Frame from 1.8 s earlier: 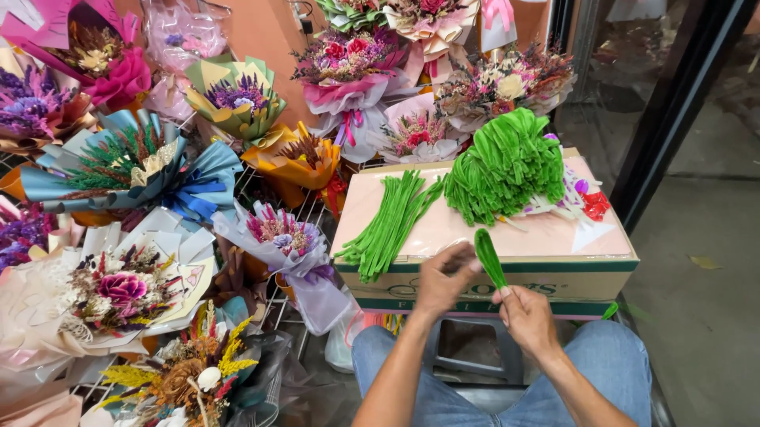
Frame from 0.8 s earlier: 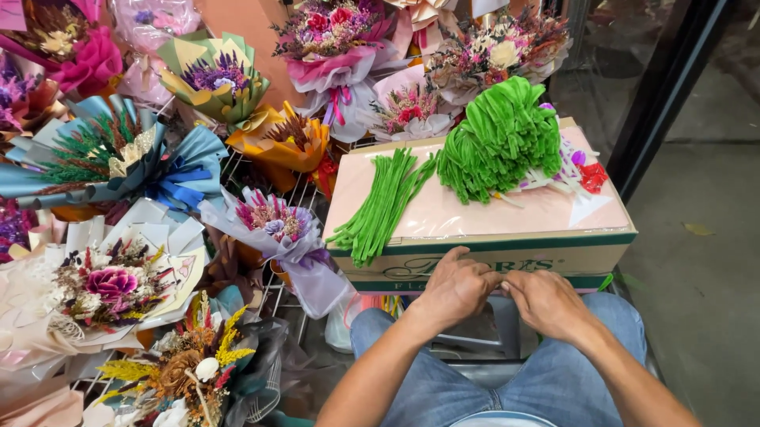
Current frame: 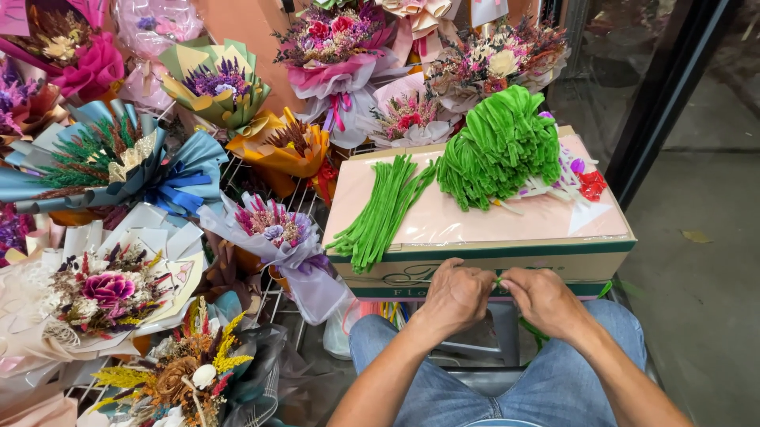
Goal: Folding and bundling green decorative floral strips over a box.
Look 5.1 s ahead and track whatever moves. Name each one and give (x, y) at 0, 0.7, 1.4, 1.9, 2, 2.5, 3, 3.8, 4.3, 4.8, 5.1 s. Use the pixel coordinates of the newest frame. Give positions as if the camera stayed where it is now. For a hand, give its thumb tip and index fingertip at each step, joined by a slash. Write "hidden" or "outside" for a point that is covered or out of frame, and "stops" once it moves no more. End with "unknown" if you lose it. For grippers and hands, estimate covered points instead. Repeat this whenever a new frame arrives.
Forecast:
folded green pipe-cleaner leaf: (499, 281) (495, 261) (491, 253) (516, 286) (501, 262) (494, 264) (488, 275) (476, 234) (482, 246) (472, 252) (475, 251)
left hand: (491, 288)/(489, 290) (480, 268)/(481, 281) (478, 261)/(484, 259) (498, 291)/(503, 291) (490, 272)/(499, 270) (482, 274)/(491, 269) (482, 277)/(490, 280) (492, 268)/(490, 259) (490, 271)/(496, 273) (484, 267)/(492, 275) (486, 266)/(497, 278)
right hand: (508, 280)/(498, 284) (516, 272)/(514, 264) (495, 267)/(491, 267) (510, 274)/(509, 278) (495, 265)/(493, 274) (492, 270)/(496, 267) (492, 269)/(489, 264) (501, 270)/(500, 264) (488, 288)/(486, 295) (484, 287)/(487, 303) (486, 287)/(489, 314)

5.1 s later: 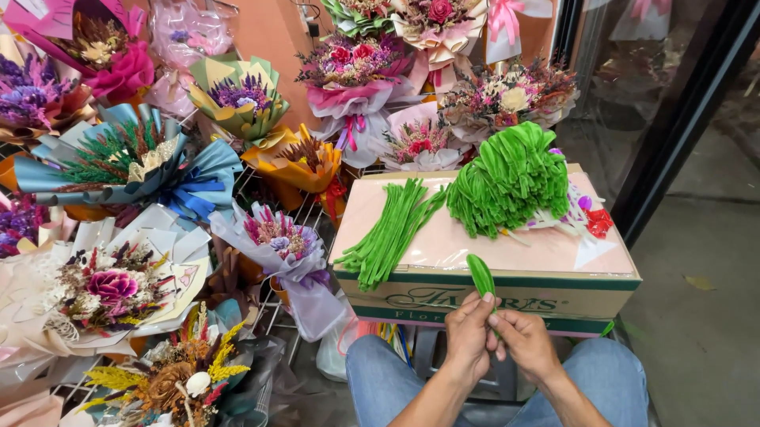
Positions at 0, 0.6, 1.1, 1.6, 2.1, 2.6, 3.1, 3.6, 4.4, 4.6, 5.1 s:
folded green pipe-cleaner leaf: (481, 278) (491, 284) (479, 304) (486, 297) (484, 302) (484, 290) (471, 292) (485, 288) (476, 274) (497, 295) (506, 308)
left hand: (491, 293)/(502, 307) (495, 296)/(506, 296) (468, 273)/(489, 291) (496, 311)/(515, 308) (487, 277)/(492, 278) (487, 313)/(492, 339) (497, 302)/(499, 305) (496, 308)/(505, 322) (490, 307)/(498, 313) (500, 333)/(506, 339) (502, 340)/(509, 330)
right hand: (490, 314)/(492, 342) (493, 325)/(491, 343) (488, 330)/(477, 340) (505, 317)/(495, 334) (496, 327)/(490, 350) (492, 321)/(489, 342) (494, 326)/(486, 336) (494, 331)/(485, 341) (493, 333)/(479, 327) (520, 294)/(494, 294) (509, 275)/(495, 285)

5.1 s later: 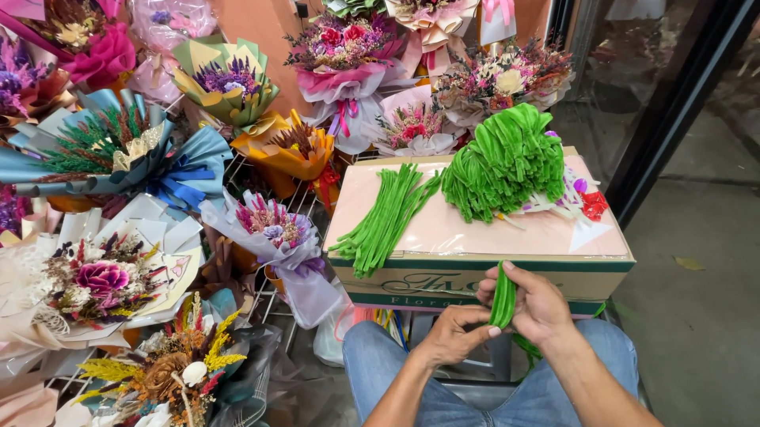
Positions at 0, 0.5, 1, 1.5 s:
folded green pipe-cleaner leaf: (503, 297) (476, 268) (478, 268) (452, 153)
left hand: (500, 329)/(506, 319) (488, 302)/(495, 300) (493, 297)/(492, 316) (460, 165)/(467, 180)
right hand: (506, 264)/(492, 274) (513, 277)/(504, 267) (489, 313)/(484, 334) (496, 336)/(488, 328)

